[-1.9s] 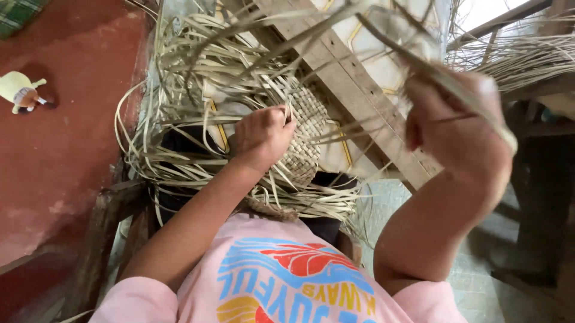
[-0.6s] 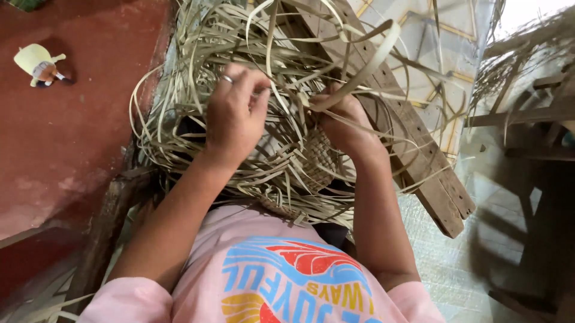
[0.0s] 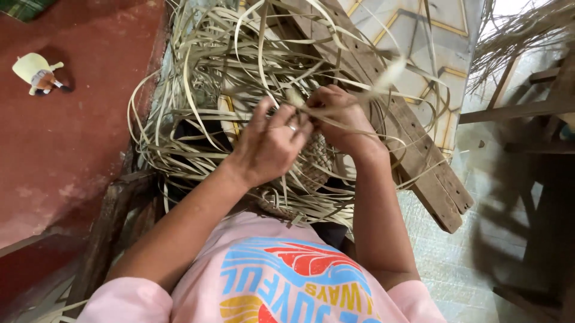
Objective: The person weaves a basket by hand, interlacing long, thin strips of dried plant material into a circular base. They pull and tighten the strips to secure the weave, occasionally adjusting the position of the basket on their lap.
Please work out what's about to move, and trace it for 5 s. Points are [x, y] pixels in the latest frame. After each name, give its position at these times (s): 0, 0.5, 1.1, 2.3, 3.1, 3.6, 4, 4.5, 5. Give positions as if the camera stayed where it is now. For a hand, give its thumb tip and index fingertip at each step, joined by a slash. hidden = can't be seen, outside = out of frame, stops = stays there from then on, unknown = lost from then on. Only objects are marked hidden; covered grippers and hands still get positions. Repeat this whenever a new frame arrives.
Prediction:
left hand: [304, 138]/[306, 130] [308, 154]/[295, 140] [309, 157]/[302, 139] [308, 153]/[304, 129] [297, 138]/[301, 125] [297, 123]/[305, 99] [306, 139]/[312, 140] [303, 139]/[308, 131] [305, 145]/[304, 140]
right hand: [311, 120]/[310, 112] [298, 110]/[299, 104] [295, 104]/[303, 107] [296, 115]/[288, 101] [324, 126]/[313, 94] [317, 126]/[317, 122] [313, 129]/[311, 111] [315, 125]/[323, 117] [309, 122]/[315, 117]

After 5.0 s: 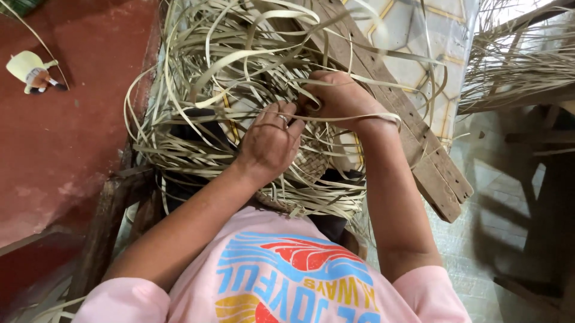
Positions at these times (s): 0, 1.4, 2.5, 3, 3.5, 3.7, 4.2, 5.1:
left hand: [301, 135]/[300, 130] [301, 114]/[297, 94] [308, 113]/[300, 112] [306, 114]/[297, 101] [307, 112]/[300, 110] [303, 110]/[304, 107] [305, 117]/[307, 116] [281, 164]/[313, 129]
right hand: [306, 112]/[311, 107] [309, 104]/[301, 94] [321, 121]/[328, 113] [512, 132]/[522, 120] [396, 129]/[461, 126] [468, 151]/[565, 175] [313, 107]/[321, 117] [324, 128]/[309, 121]

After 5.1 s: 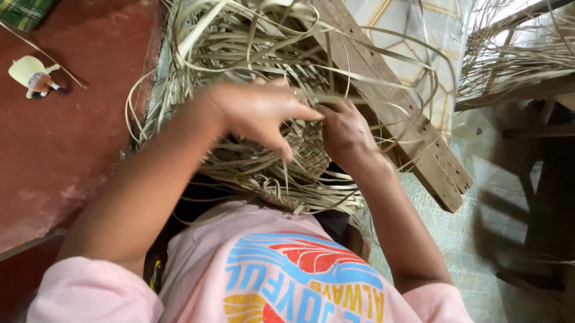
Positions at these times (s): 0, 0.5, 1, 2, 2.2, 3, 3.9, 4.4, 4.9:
partly woven straw basket with long loose strips: [303, 133] [302, 132] [300, 131] [304, 130] [304, 128] [308, 126] [318, 124] stops
left hand: [288, 153]/[317, 119] [285, 125]/[284, 127] [280, 125]/[282, 131] [297, 123]/[289, 129] [299, 125]/[293, 129] [333, 71]/[316, 113] [257, 39]/[292, 7] outside/[358, 14] outside/[378, 2]
right hand: [327, 119]/[312, 113] [319, 108]/[316, 106] [298, 124]/[298, 111] [317, 107]/[311, 101] [318, 99]/[311, 100] [333, 171]/[339, 150] [409, 159]/[409, 129] [361, 65]/[401, 8] [502, 81]/[485, 89]

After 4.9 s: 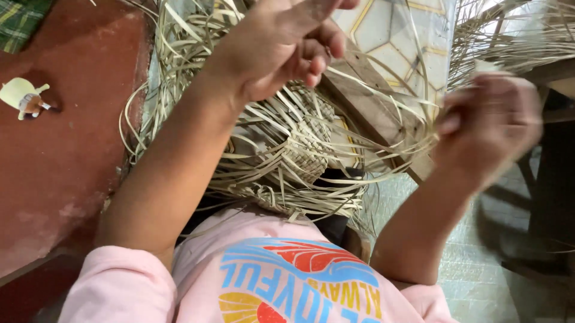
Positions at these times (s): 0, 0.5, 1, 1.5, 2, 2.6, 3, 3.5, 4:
partly woven straw basket with long loose strips: [301, 137] [301, 134] [294, 138] [296, 136] [295, 136] [297, 132] [295, 135] [300, 129] [302, 121]
left hand: [332, 1]/[349, 18] [269, 102]/[276, 107] [254, 114]/[251, 114] [255, 108]/[259, 115] [259, 118]/[263, 131] [252, 108]/[239, 116] [249, 100]/[238, 106] [315, 162]/[321, 156] [306, 164]/[308, 141]
right hand: [482, 86]/[465, 95] [364, 117]/[351, 105] [317, 130]/[311, 121] [304, 106]/[298, 103] [287, 102]/[285, 108] [292, 106]/[286, 106] [286, 107]/[287, 104] [289, 92]/[298, 102] [248, 190]/[256, 189]

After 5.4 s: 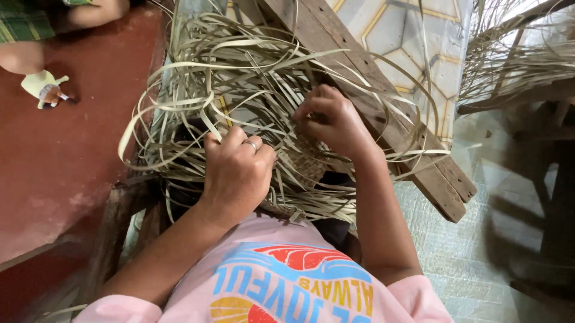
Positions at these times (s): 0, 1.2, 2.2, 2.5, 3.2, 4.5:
partly woven straw basket with long loose strips: [298, 142] [284, 144] [282, 158] [277, 164] [247, 190] [284, 151]
left hand: [268, 153]/[266, 158] [262, 170]/[264, 169] [222, 178]/[224, 184] [236, 229]/[242, 225] [99, 303]/[101, 277] [250, 155]/[257, 155]
right hand: [302, 125]/[298, 118] [282, 183]/[279, 163] [373, 193]/[390, 164] [318, 245]/[308, 235] [312, 261]/[299, 217] [302, 149]/[313, 142]

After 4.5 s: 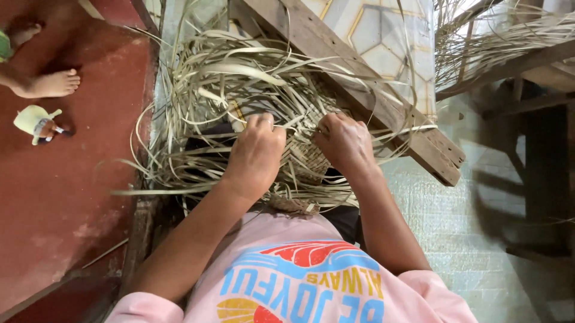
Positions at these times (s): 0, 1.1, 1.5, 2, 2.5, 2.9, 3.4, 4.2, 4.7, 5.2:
partly woven straw basket with long loose strips: [301, 139] [339, 137] [330, 137] [319, 143] [338, 145] [367, 151] [382, 153] [436, 161] [464, 178] [440, 190]
left hand: [273, 145]/[280, 144] [333, 116]/[331, 112] [334, 110]/[335, 105] [324, 138]/[324, 131] [354, 133]/[352, 123] [324, 136]/[335, 133] [352, 146]/[352, 146] [344, 184]/[344, 131] [338, 178]/[333, 189] outside
right hand: [315, 137]/[323, 130] [337, 143]/[336, 137] [341, 144]/[339, 129] [332, 146]/[329, 139] [348, 144]/[354, 122] [531, 121]/[528, 76] [475, 116]/[462, 120] [551, 149]/[542, 149] outside [333, 241]/[323, 244]

